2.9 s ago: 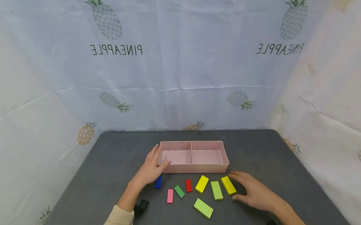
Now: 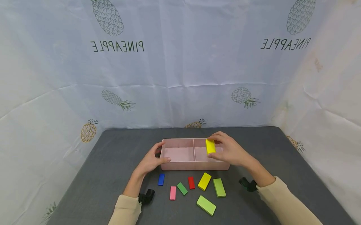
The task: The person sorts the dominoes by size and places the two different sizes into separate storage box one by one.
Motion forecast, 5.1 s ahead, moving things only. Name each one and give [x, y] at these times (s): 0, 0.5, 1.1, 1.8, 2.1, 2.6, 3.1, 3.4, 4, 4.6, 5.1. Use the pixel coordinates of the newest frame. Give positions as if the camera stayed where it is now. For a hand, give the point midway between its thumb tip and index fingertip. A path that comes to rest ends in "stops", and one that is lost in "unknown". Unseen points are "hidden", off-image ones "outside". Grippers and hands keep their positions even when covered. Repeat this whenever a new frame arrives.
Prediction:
large yellow domino: [210, 147] [205, 147] [201, 151] [198, 155] stops
right hand: [208, 150] [202, 150] [198, 154] [196, 156] [198, 155] [202, 152] [206, 158] [209, 165] [216, 178] [218, 191] [216, 193]

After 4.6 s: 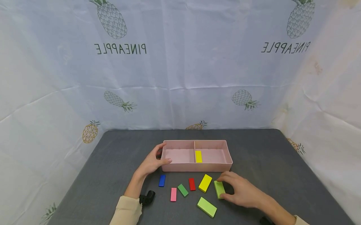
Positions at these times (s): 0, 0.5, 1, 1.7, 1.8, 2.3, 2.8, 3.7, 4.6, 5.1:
large lime green domino: [219, 189] [220, 189] [220, 185] [218, 167] [217, 165] [212, 153] [209, 149] [206, 152] [204, 155] [204, 156]
right hand: [219, 192] [217, 194] [215, 189] [213, 170] [213, 168] [209, 155] [206, 151] [202, 156] stops

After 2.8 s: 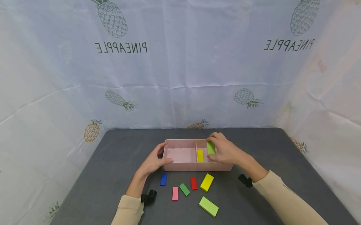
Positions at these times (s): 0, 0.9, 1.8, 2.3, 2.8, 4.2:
large lime green domino: [211, 148] [208, 152] [206, 155] stops
right hand: [207, 150] [204, 156] [202, 157] [203, 155] [206, 159] [203, 187]

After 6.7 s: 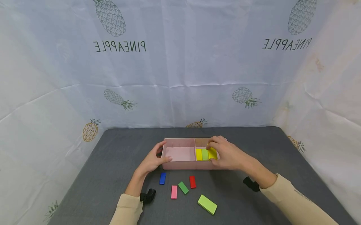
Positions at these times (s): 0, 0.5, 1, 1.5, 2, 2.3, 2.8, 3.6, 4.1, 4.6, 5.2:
right hand: [210, 156] [210, 152] [209, 154] [209, 157] [208, 158] [209, 153] [210, 153] [211, 166] [209, 180] [204, 192] [202, 210]

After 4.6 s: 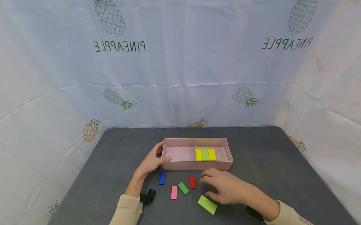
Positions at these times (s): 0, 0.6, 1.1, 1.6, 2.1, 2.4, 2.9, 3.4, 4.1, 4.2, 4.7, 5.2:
large lime green domino: [208, 204] [208, 204] [207, 207] [208, 201] [212, 185] [213, 175] [215, 158] [216, 148] [218, 151] stops
right hand: [204, 192] [202, 211] [203, 214] [204, 206] [208, 188] [210, 178] [212, 160] [213, 150] [215, 155] [215, 155] stops

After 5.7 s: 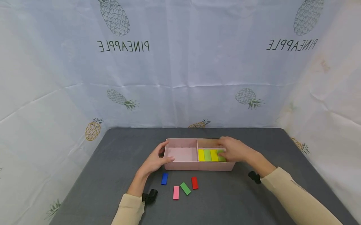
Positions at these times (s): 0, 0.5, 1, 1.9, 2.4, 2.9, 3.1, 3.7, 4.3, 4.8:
left hand: [170, 151] [170, 151] [170, 151] [170, 150] [170, 151] [168, 155] [165, 158] [164, 172] [169, 185] [168, 184]
right hand: [218, 151] [222, 150] [229, 151] [229, 153] stops

